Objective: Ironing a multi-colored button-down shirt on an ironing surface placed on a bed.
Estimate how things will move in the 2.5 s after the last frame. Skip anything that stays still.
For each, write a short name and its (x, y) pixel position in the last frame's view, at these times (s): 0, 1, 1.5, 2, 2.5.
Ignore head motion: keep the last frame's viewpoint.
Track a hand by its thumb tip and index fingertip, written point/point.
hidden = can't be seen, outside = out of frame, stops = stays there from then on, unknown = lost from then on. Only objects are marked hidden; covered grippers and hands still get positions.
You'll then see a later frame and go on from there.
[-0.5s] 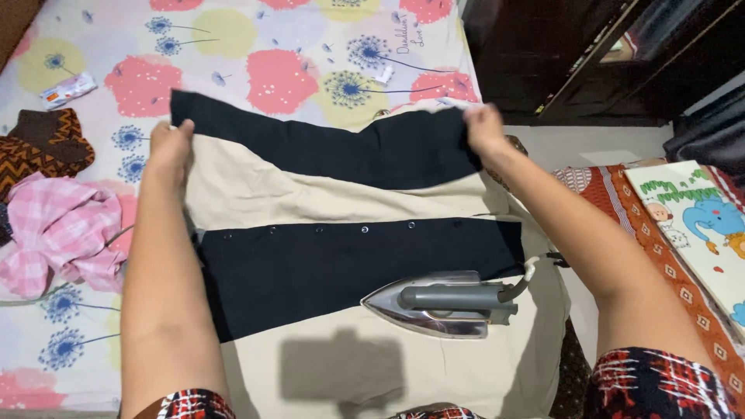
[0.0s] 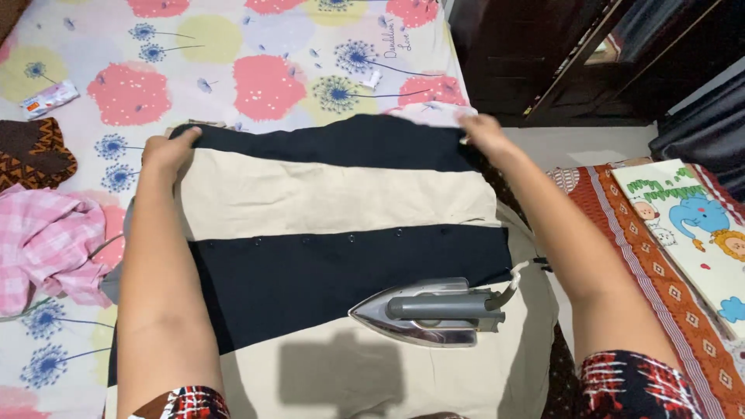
navy and cream button-down shirt: (332, 250) (332, 256) (330, 248) (349, 241) (344, 248)
left hand: (195, 132)/(180, 145) (231, 133)/(216, 107) (475, 211)/(472, 170) (462, 156)/(450, 167) (391, 148)/(392, 127)
right hand: (460, 114)/(462, 126) (484, 208)/(493, 169) (497, 195)/(498, 174) (488, 148)/(500, 148) (484, 159)/(499, 166)

